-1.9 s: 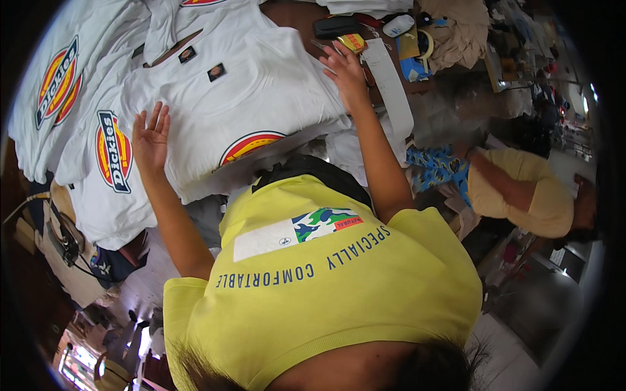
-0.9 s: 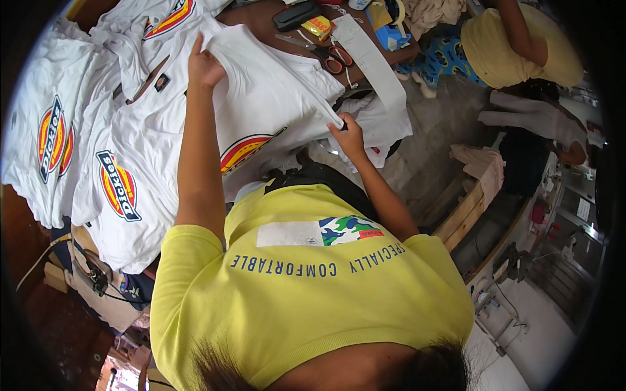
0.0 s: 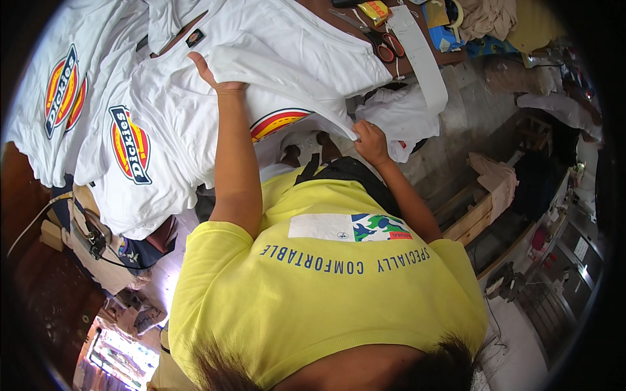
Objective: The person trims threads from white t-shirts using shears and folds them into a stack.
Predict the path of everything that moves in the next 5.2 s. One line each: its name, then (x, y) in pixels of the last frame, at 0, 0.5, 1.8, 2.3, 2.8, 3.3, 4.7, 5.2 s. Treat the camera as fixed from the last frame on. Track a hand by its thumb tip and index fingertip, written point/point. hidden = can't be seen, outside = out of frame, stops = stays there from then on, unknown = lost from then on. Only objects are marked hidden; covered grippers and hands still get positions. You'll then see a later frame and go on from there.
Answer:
white Dickies sleeveless shirt: (289, 83) (286, 78) (221, 113) (243, 89) (244, 90) (245, 90) (309, 109) (290, 67)
left hand: (187, 60)/(219, 46) (192, 27)/(219, 11) (236, 168)/(227, 170) (280, 169)/(278, 158) (286, 172)/(283, 160) (286, 174)/(284, 164) (47, 159)/(38, 142) (74, 111)/(62, 86)
right hand: (359, 136)/(357, 130) (358, 130)/(361, 122) (178, 59)/(171, 54) (276, 25)/(270, 16) (278, 26)/(272, 15) (279, 26)/(273, 16) (524, 66)/(520, 35) (525, 71)/(521, 29)

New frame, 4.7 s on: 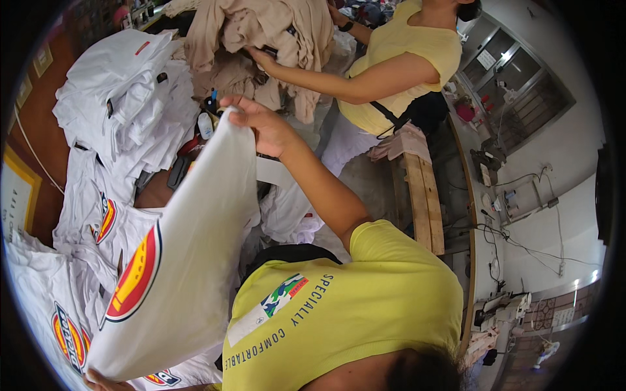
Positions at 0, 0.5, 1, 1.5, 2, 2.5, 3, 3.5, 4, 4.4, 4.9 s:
white Dickies sleeveless shirt: (186, 264) (168, 252) (195, 270) (181, 245) (149, 252) (151, 214) (163, 178) (129, 169) (224, 324) (182, 230) (181, 181)
left hand: (89, 369)/(75, 365) (90, 341)/(69, 327) (100, 354)/(70, 338) (77, 296)/(64, 276) (91, 324)/(78, 313) (50, 319)/(38, 307) (28, 277)/(27, 269) unknown
right hand: (237, 120)/(226, 103) (225, 134)/(209, 115) (250, 167)/(225, 137) (202, 150)/(187, 131) (201, 150)/(183, 147) (228, 80)/(222, 75) (281, 45)/(279, 29) (275, 19)/(274, 11) (256, 81)/(274, 63) (148, 160)/(139, 141) (235, 193)/(230, 158)

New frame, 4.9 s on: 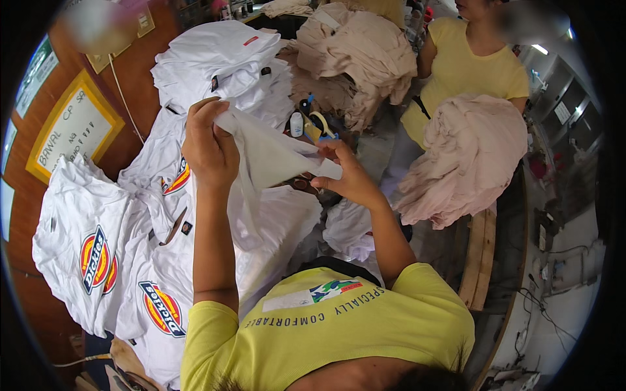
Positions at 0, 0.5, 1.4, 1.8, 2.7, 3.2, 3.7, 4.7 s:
white Dickies sleeveless shirt: (269, 161) (285, 184) (383, 182) (354, 208) (201, 59) (234, 84) hidden hidden
white Dickies sleeveless shirt: (269, 230) (269, 230) (269, 230) (269, 230) (269, 230) (225, 240) (234, 249) (235, 252)
left hand: (214, 120)/(219, 102) (217, 135)/(210, 114) (401, 211)/(393, 208) (347, 293)/(379, 286) (210, 265)/(206, 256) (210, 319)/(202, 315) (228, 323)/(226, 329) (221, 316)/(215, 320)
right hand: (313, 185)/(316, 155) (359, 171)/(362, 162) (342, 208)/(351, 188) (328, 224)/(330, 204) (217, 70)/(214, 50) (276, 194)/(274, 186) (295, 211)/(293, 202) (299, 200)/(298, 194)

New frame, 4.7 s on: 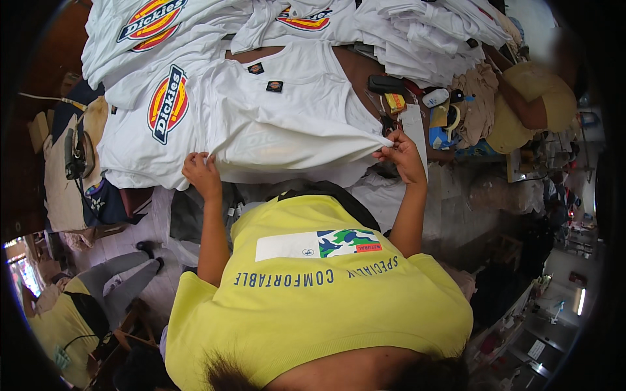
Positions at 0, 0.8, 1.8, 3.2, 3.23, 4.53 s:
white Dickies sleeveless shirt: (289, 122) (254, 111) (256, 90) (248, 81) (249, 80) (239, 85)
left hand: (211, 156)/(203, 153) (87, 86)/(87, 74) (170, 161)/(169, 163) (254, 134)/(248, 116) (260, 136)/(254, 117) (165, 158)/(146, 158)
right hand: (383, 148)/(387, 143) (441, 28)/(442, 19) (360, 109)/(358, 99) (291, 123)/(287, 105) stops

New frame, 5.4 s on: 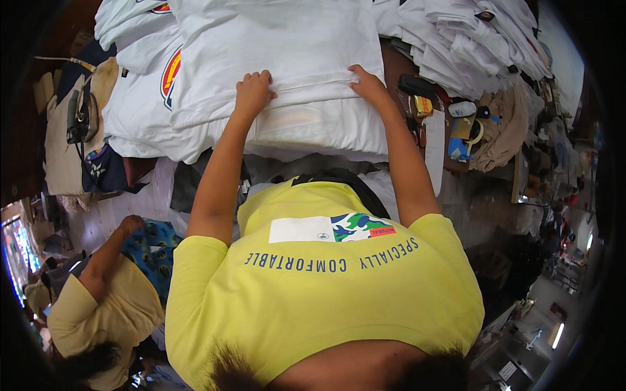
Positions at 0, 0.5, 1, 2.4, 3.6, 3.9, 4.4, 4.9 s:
white Dickies sleeveless shirt: (279, 49) (281, 52) (288, 73) (289, 70) (291, 64) (289, 63) (287, 61) (286, 59)
black-handled shears: (415, 127) hidden hidden (349, 138) (347, 130) (339, 121) stops
left hand: (273, 94)/(268, 83) (303, 124)/(298, 113) (305, 125)/(306, 129) (318, 118)/(316, 112) (315, 111)/(314, 105) (315, 113)/(313, 105) (310, 108)/(309, 100) (310, 106)/(306, 97)
right hand: (351, 86)/(353, 74) (369, 29)/(370, 21) (393, 105)/(390, 93) (352, 161)/(359, 135) (349, 155)/(356, 128) (340, 149)/(349, 117) (341, 151)/(350, 123) (340, 148)/(349, 124)

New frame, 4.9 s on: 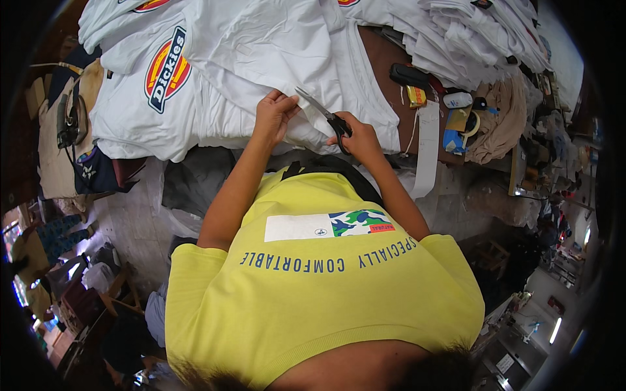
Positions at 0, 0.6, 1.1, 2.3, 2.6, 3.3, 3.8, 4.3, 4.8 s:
white Dickies sleeveless shirt: (269, 51) (269, 49) (268, 44) (262, 40) (262, 39) (259, 36) stops
black-handled shears: (330, 116) (324, 110) (317, 101) (309, 95) (312, 99) (300, 88) (297, 86) (295, 86) (289, 82)
left hand: (295, 99)/(292, 90) (292, 94)/(286, 88) (291, 90)/(281, 84) (281, 85)/(274, 72) (275, 83)/(268, 70) (268, 80)/(263, 69) (263, 77)/(259, 66) (257, 74)/(253, 64) (254, 73)/(249, 62)
right hand: (327, 142)/(338, 117) (324, 136)/(335, 112) (315, 130)/(328, 102) (305, 123)/(318, 97) (307, 126)/(320, 99) (298, 117)/(310, 89) (297, 113)/(306, 85) (296, 112)/(305, 85) (291, 108)/(300, 81)

